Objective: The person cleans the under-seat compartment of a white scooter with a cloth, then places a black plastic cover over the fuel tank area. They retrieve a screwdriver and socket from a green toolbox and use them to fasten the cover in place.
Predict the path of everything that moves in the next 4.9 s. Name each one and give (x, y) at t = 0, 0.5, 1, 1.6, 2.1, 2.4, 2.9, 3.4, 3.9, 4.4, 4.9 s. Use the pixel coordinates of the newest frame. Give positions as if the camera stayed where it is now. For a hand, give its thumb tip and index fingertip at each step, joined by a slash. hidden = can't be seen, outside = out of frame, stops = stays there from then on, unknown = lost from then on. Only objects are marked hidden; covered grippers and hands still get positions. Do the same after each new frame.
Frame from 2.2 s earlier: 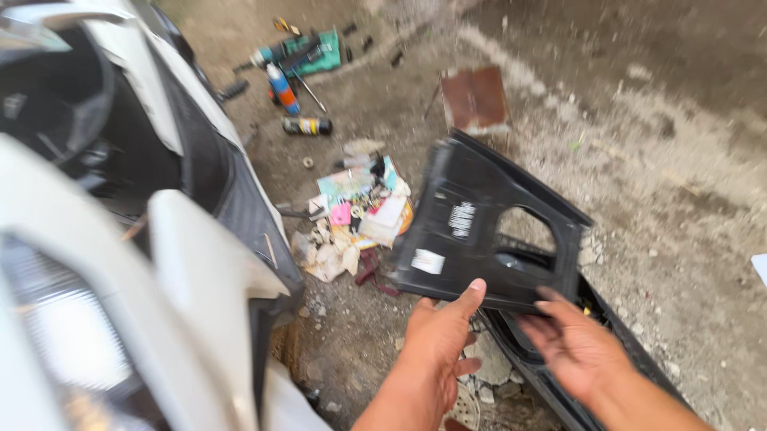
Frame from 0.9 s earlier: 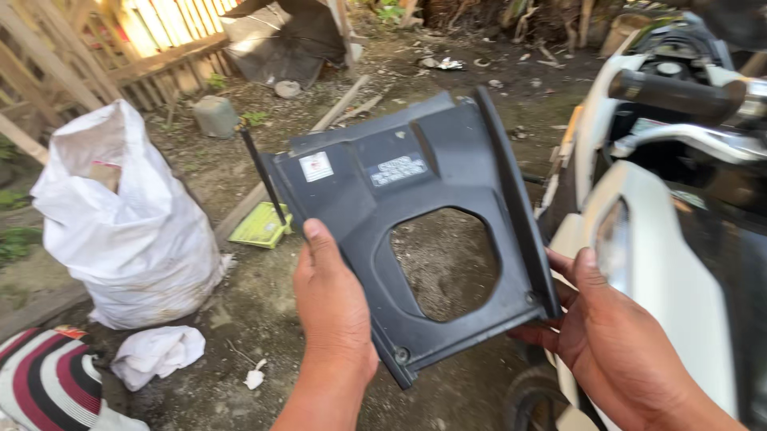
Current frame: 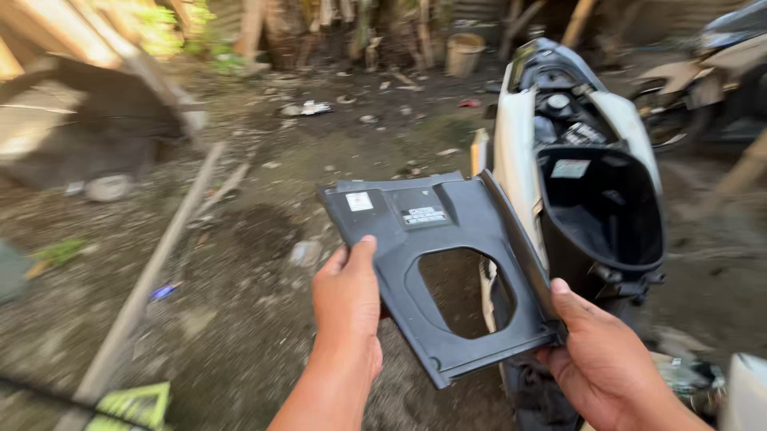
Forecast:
black plastic cover panel: (437, 257) (472, 152) (538, 112) (562, 105) (572, 108) (584, 128) (587, 101) (644, 91) (567, 106) (553, 84) (562, 85)
left hand: (365, 238)/(381, 241) (426, 132)/(438, 142) (486, 77)/(480, 79) (522, 75)/(515, 83) (529, 76)/(527, 77) (537, 93)/(533, 97) (536, 91)/(527, 98) (558, 94)/(557, 93) (540, 99)/(542, 102) (529, 95)/(527, 94) (535, 96)/(535, 96)
right hand: (559, 281)/(525, 283) (551, 213)/(552, 215) (600, 164)/(599, 160) (600, 145)/(618, 153) (616, 154)/(634, 163) (634, 170)/(636, 181) (655, 124)/(651, 144) (647, 107)/(654, 114) (628, 110)/(645, 113) (624, 142)/(626, 149) (605, 162)/(605, 167)

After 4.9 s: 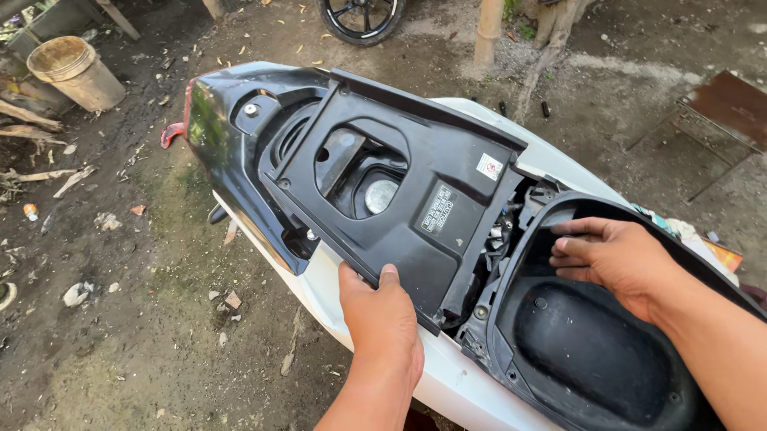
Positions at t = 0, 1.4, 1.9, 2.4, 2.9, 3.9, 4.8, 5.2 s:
black plastic cover panel: (401, 192) (418, 202) (421, 199) (422, 203) (420, 203) (422, 205) (435, 207) (433, 214)
left hand: (389, 263)/(377, 245) (413, 270)/(396, 259) (415, 271)/(398, 269) (416, 275)/(402, 262) (415, 275)/(395, 272) (419, 279)/(400, 307) (370, 203)/(352, 151) (401, 217)/(355, 138)
right hand: (563, 241)/(554, 233) (529, 247)/(522, 241) (517, 241)/(523, 244) (503, 257)/(522, 243) (476, 291)/(494, 279) (524, 194)/(546, 172) (560, 203)/(578, 190) (474, 237)/(503, 233)

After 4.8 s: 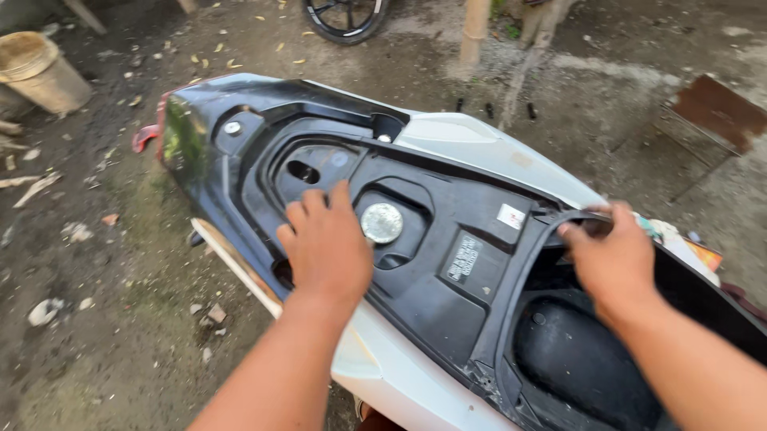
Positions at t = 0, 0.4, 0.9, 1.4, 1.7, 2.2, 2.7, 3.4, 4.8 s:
black plastic cover panel: (431, 239) (430, 249) (415, 237) (408, 243) (406, 243) (396, 230) (403, 231) (416, 242) (399, 235)
left hand: (362, 240)/(339, 185) (397, 255)/(342, 172) (498, 224)/(509, 168) (517, 221)/(540, 194) (513, 251)/(552, 218) (490, 328)/(491, 325) (502, 316)/(504, 311) (441, 269)/(438, 191) (390, 331)/(390, 286)
right hand: (560, 228)/(578, 212) (475, 271)/(504, 263) (477, 279)/(531, 239) (483, 307)/(505, 299) (513, 351)/(499, 348) (494, 385)/(498, 372) (481, 380)/(490, 368) (447, 240)/(556, 217) (460, 298)/(492, 296)

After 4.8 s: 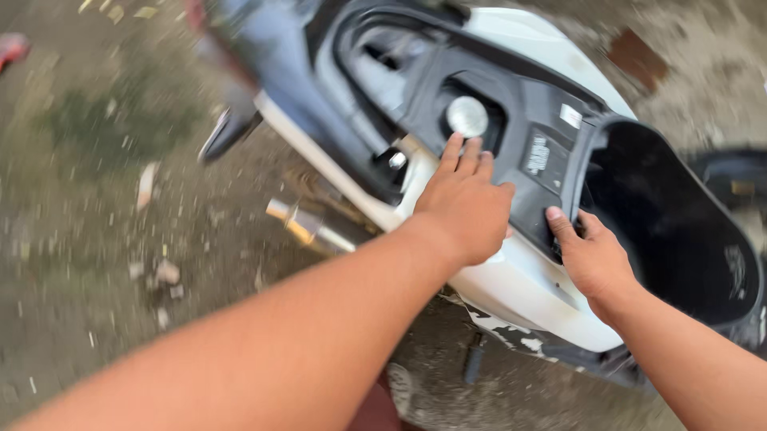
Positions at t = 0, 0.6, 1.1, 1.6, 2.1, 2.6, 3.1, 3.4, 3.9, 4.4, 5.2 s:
black plastic cover panel: (513, 138) (492, 164) hidden hidden hidden hidden hidden hidden hidden hidden hidden
dark cloth: hidden hidden hidden (420, 72) (420, 72) (420, 72) (420, 72) (420, 72) (420, 72) (522, 125) (555, 90)
left hand: (505, 227)/(497, 188) (350, 293)/(340, 245) (116, 172)/(119, 140) outside outside outside outside outside (489, 45)/(485, 55) (518, 112)/(519, 118) (501, 138)/(500, 143)
right hand: (548, 207)/(559, 212) (422, 263)/(455, 220) (162, 168)/(190, 163) outside outside outside outside outside (482, 72)/(483, 80) (494, 142)/(501, 158) (501, 153)/(502, 159)

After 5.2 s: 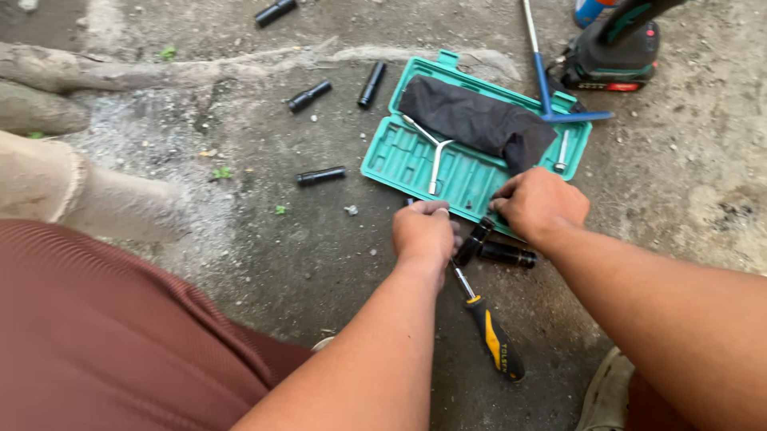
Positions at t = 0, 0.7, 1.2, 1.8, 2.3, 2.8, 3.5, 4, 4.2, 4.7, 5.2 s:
small black screws: hidden (448, 203) (444, 211) (435, 216) (445, 214) (455, 213) (457, 206) (455, 198) (455, 195) (453, 186) (446, 197)
left hand: (444, 211)/(449, 207) (438, 194)/(440, 194) (432, 194)/(445, 193) (399, 196)/(439, 200) (420, 202)/(425, 190) (448, 195)/(451, 188) (429, 182)/(453, 182) (417, 180)/(456, 177) (425, 176)/(449, 171) (438, 175)/(446, 163) (437, 186)/(441, 171)
right hand: (491, 207)/(498, 200) (482, 196)/(485, 190) (484, 199)/(486, 197) (473, 199)/(484, 198) (515, 174)/(518, 168) (524, 182)/(533, 176) (515, 197)/(516, 191) (457, 196)/(448, 190) (462, 192)/(451, 179) (503, 209)/(509, 196) (502, 189)/(499, 179)

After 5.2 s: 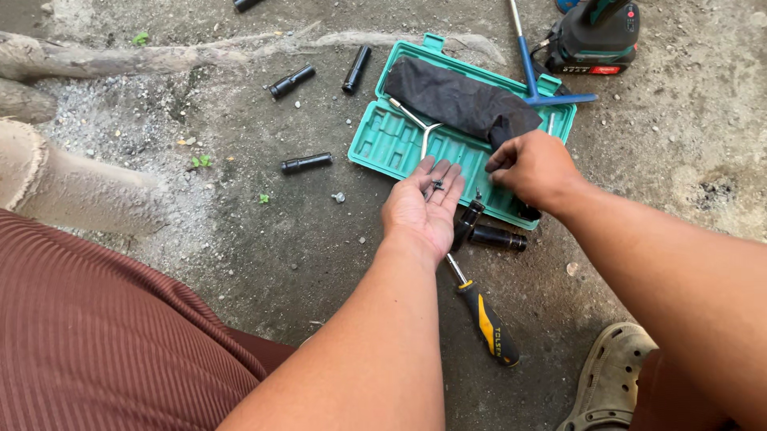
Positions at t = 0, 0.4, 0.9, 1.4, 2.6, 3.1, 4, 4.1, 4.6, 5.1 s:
yellow and black screwdriver: (482, 315) (482, 315) (482, 315) (482, 315) (457, 320) hidden hidden hidden hidden hidden
small black screws: (436, 186) (433, 183) (440, 185) (439, 193) (414, 229) (510, 337) hidden hidden hidden hidden
left hand: (427, 173)/(432, 159) (387, 167)/(434, 156) (429, 171)/(435, 158) (429, 177)/(442, 160) (386, 204)/(411, 204) (456, 291)/(450, 320) unknown
right hand: (495, 180)/(492, 170) (488, 193)/(497, 183) (499, 194)/(497, 193) (516, 139)/(491, 143) (438, 322)/(471, 299) (440, 410)/(436, 367) unknown

